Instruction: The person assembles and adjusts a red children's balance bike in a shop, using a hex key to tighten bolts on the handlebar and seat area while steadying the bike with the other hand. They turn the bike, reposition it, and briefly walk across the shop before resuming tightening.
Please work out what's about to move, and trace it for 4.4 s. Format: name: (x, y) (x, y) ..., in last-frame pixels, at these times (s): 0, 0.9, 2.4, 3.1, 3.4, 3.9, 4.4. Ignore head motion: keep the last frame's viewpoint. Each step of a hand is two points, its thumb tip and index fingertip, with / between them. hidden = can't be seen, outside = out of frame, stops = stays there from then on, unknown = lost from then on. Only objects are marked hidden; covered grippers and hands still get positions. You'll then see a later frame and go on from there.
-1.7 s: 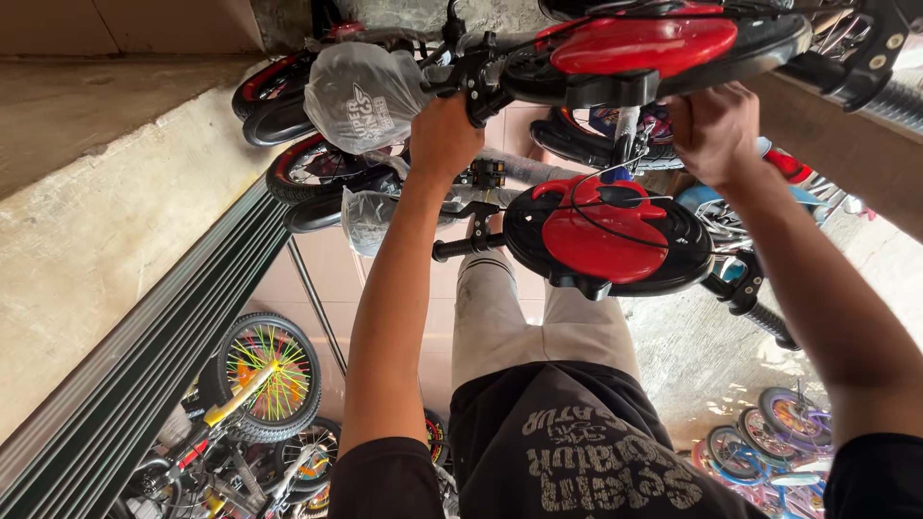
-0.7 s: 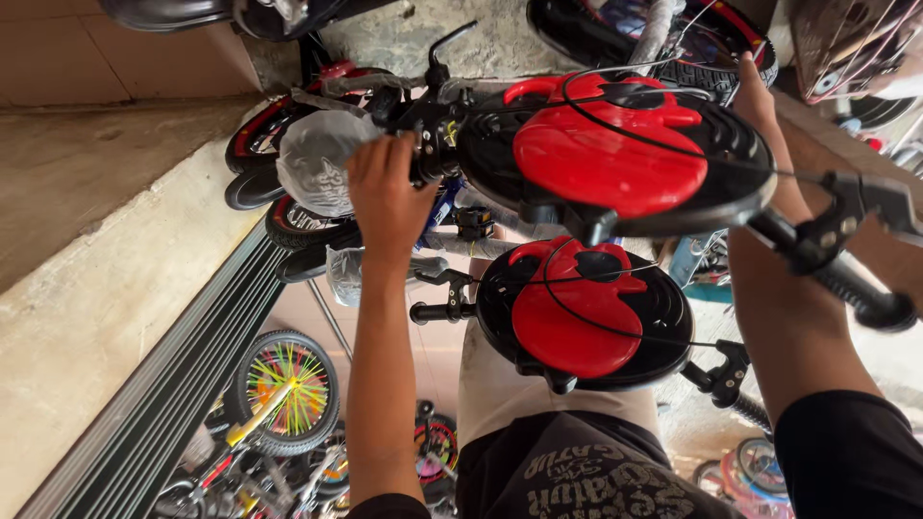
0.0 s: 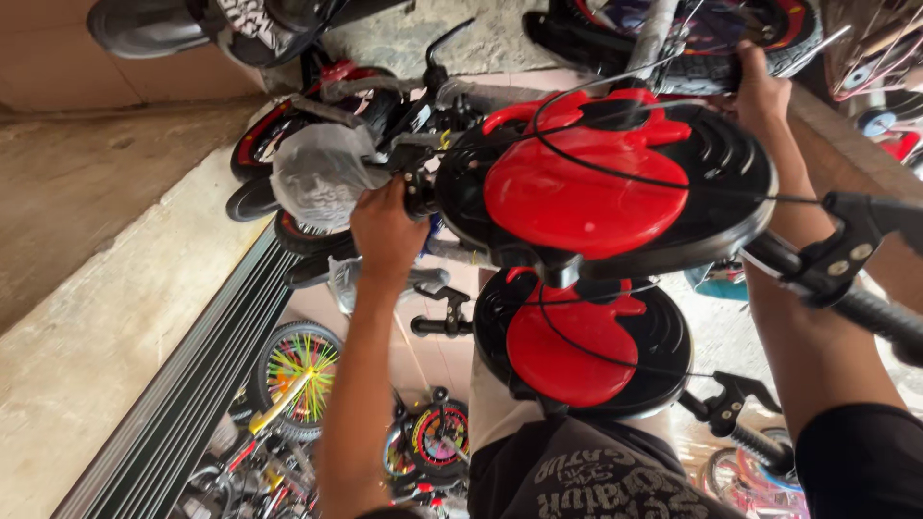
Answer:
children's bike with red-black handlebar shield and dark frame: (584, 180) (576, 180) (592, 158) (586, 124) (584, 123) (573, 108) (570, 115)
metal hex key: (819, 50) hidden hidden (754, 83) hidden hidden hidden
left hand: (423, 207)/(406, 175) (418, 197)/(401, 164) (410, 181)/(400, 140) (423, 169)/(400, 133) (414, 177)/(382, 137) (411, 171)/(381, 142) (434, 178)/(389, 154)
right hand: (743, 8)/(730, 52) outside/(753, 10) outside/(737, 13) (730, 82)/(724, 83) (719, 155)/(727, 147) (797, 149)/(786, 152) outside/(765, 24)

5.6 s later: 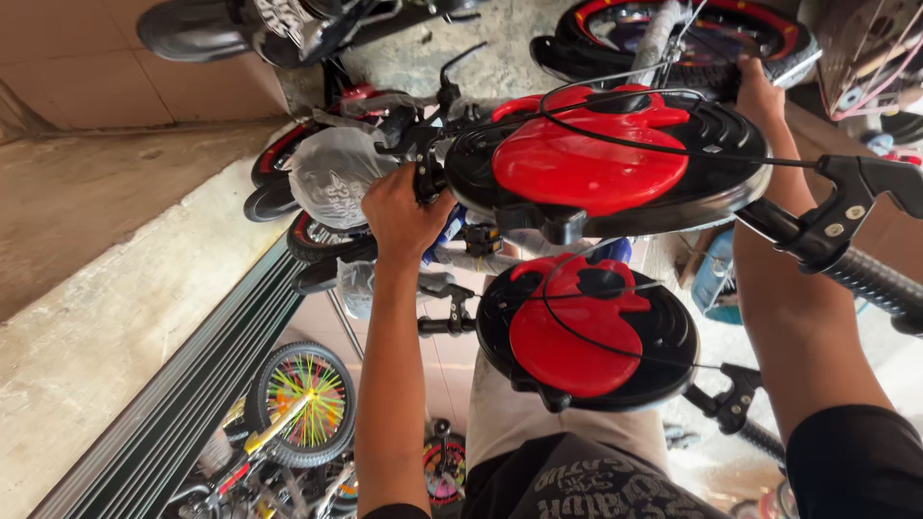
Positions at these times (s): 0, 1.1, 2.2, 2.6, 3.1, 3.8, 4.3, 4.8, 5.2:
children's bike with red-black handlebar shield and dark frame: (588, 156) (562, 152) (566, 101) (572, 77) (558, 63) (546, 62) stops
children's bike with red-black handlebar shield and blue frame: (574, 332) (574, 332) (574, 332) (574, 332) (574, 332) (570, 293) (555, 286) (556, 281) (551, 271)
metal hex key: (798, 65) (794, 20) (809, 147) (814, 191) (912, 283) (848, 333) (834, 345) (821, 339) (817, 306)
left hand: (459, 182)/(426, 184) (456, 186)/(419, 197) (442, 189)/(405, 166) (425, 198)/(398, 167) (408, 194)/(382, 161) (454, 268)/(443, 247) (437, 264)/(428, 243) (435, 263)/(423, 240) (441, 255)/(428, 233)
right hand: (734, 20)/(723, 55) (718, 12)/(726, 55) (753, 109)/(773, 101) (806, 222)/(819, 211) (873, 318)/(864, 302) (829, 358)/(799, 351) (767, 360)/(761, 366) (766, 352)/(762, 358) (767, 320)/(756, 326)

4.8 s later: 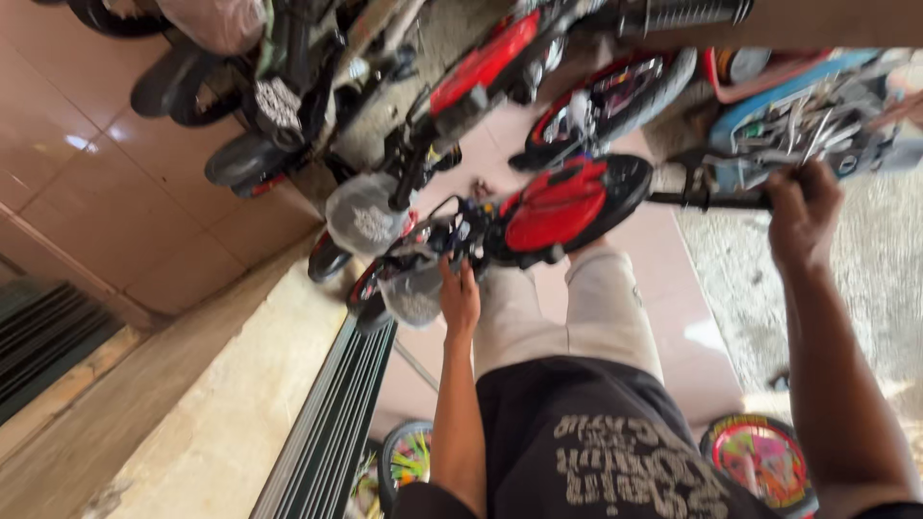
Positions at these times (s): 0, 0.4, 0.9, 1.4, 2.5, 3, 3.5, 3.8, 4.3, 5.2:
children's bike with red-black handlebar shield and dark frame: (479, 72) (479, 72) (479, 72) (479, 72) (479, 72) (479, 72) (487, 67) (494, 62) (502, 69) (498, 77)
children's bike with red-black handlebar shield and blue frame: (554, 206) (544, 196) (534, 223) (547, 185) (532, 180) stops
metal hex key: (816, 140) (794, 118) (787, 168) (816, 95) (826, 55) hidden hidden hidden hidden hidden
left hand: (467, 259)/(451, 249) (466, 248)/(451, 240) (451, 268)/(433, 252) (477, 236)/(445, 224) (524, 358)/(493, 358) (507, 330)/(490, 327) (565, 312)/(548, 314) (564, 314)/(548, 316) (563, 314)/(545, 316) (559, 312)/(538, 316)
right hand: (780, 180)/(780, 187) (762, 154)/(758, 165) (745, 207)/(751, 215) (772, 120)/(773, 125) (793, 71)/(803, 70) unknown

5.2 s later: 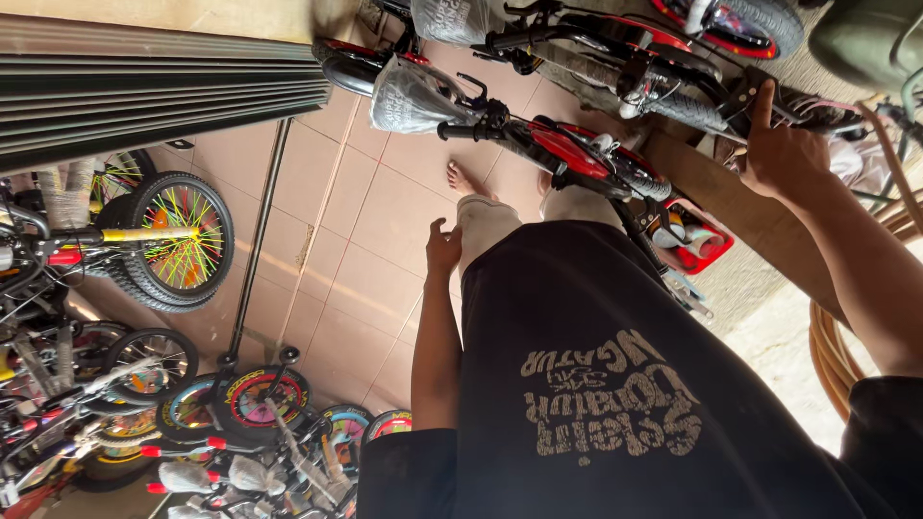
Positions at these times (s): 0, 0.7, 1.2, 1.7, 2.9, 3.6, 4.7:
children's bike with red-black handlebar shield and dark frame: (598, 61) (608, 62) (596, 40) stops
metal hex key: hidden hidden hidden (446, 245) (474, 348) (428, 296) hidden
left hand: (462, 218)/(442, 209) (469, 244)/(451, 236) (442, 261)/(427, 248) (357, 308)/(353, 302) (330, 299)/(328, 285) (313, 340)/(316, 336) (344, 286)/(339, 284)
right hand: (745, 158)/(777, 76) (736, 159)/(780, 89) (760, 133)/(838, 75) (450, 254)/(463, 237) (458, 352)/(464, 345) (420, 302)/(430, 298) (492, 316)/(483, 309)

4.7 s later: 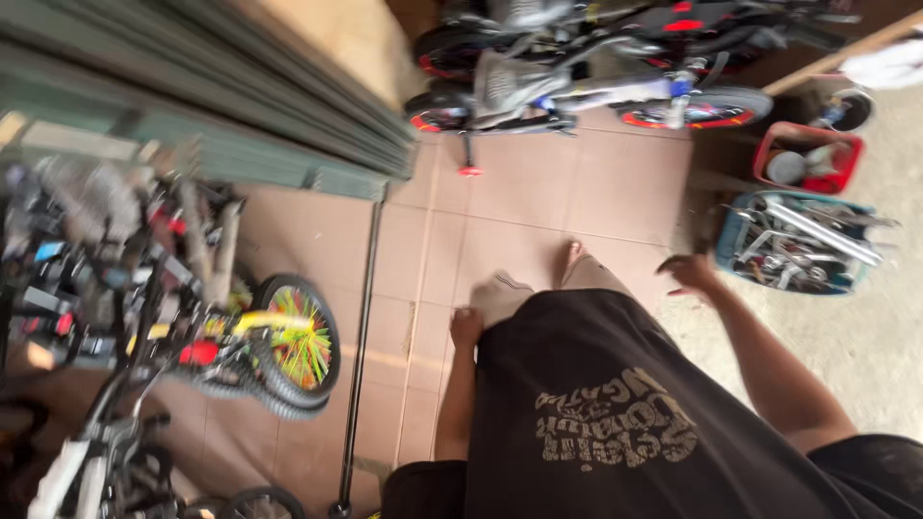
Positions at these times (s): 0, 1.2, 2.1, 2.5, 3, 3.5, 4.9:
children's bike with red-black handlebar shield and dark frame: (591, 32) outside outside outside outside outside outside
left hand: (480, 291)/(472, 299) (594, 27)/(575, 10) (592, 20)/outside (594, 11)/outside (593, 20)/outside (592, 33)/(569, 8) (598, 16)/outside
right hand: (654, 264)/(640, 264) (841, 9)/(836, 28) outside/(836, 14) outside/(829, 24) (857, 11)/(841, 39) (821, 97)/(823, 115) outside/(851, 13)

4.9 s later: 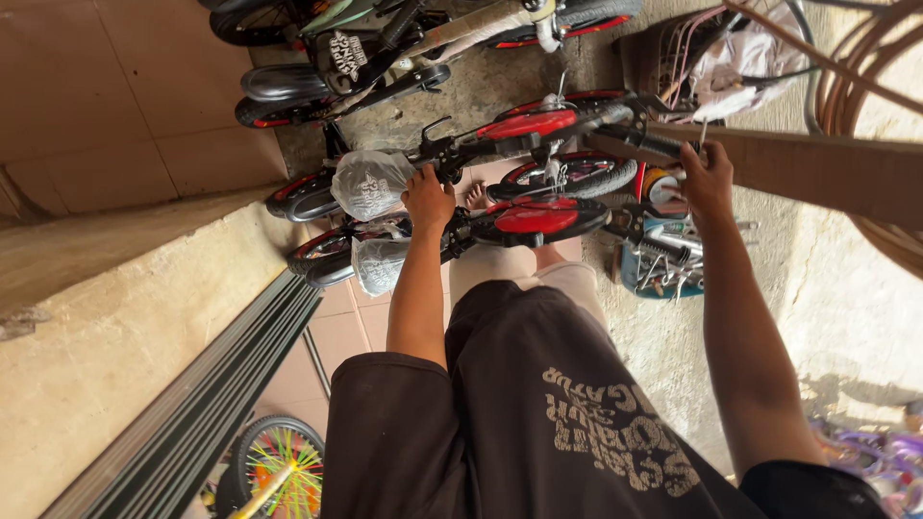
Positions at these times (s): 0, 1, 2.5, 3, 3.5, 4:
metal hex key: (704, 134) (699, 123) (704, 125) (706, 123) (705, 124) (707, 110)
left hand: (454, 175)/(429, 157) (445, 186)/(428, 178) (443, 195)/(425, 182) (440, 196)/(423, 184) (441, 195)/(425, 183) (443, 201)/(428, 192)

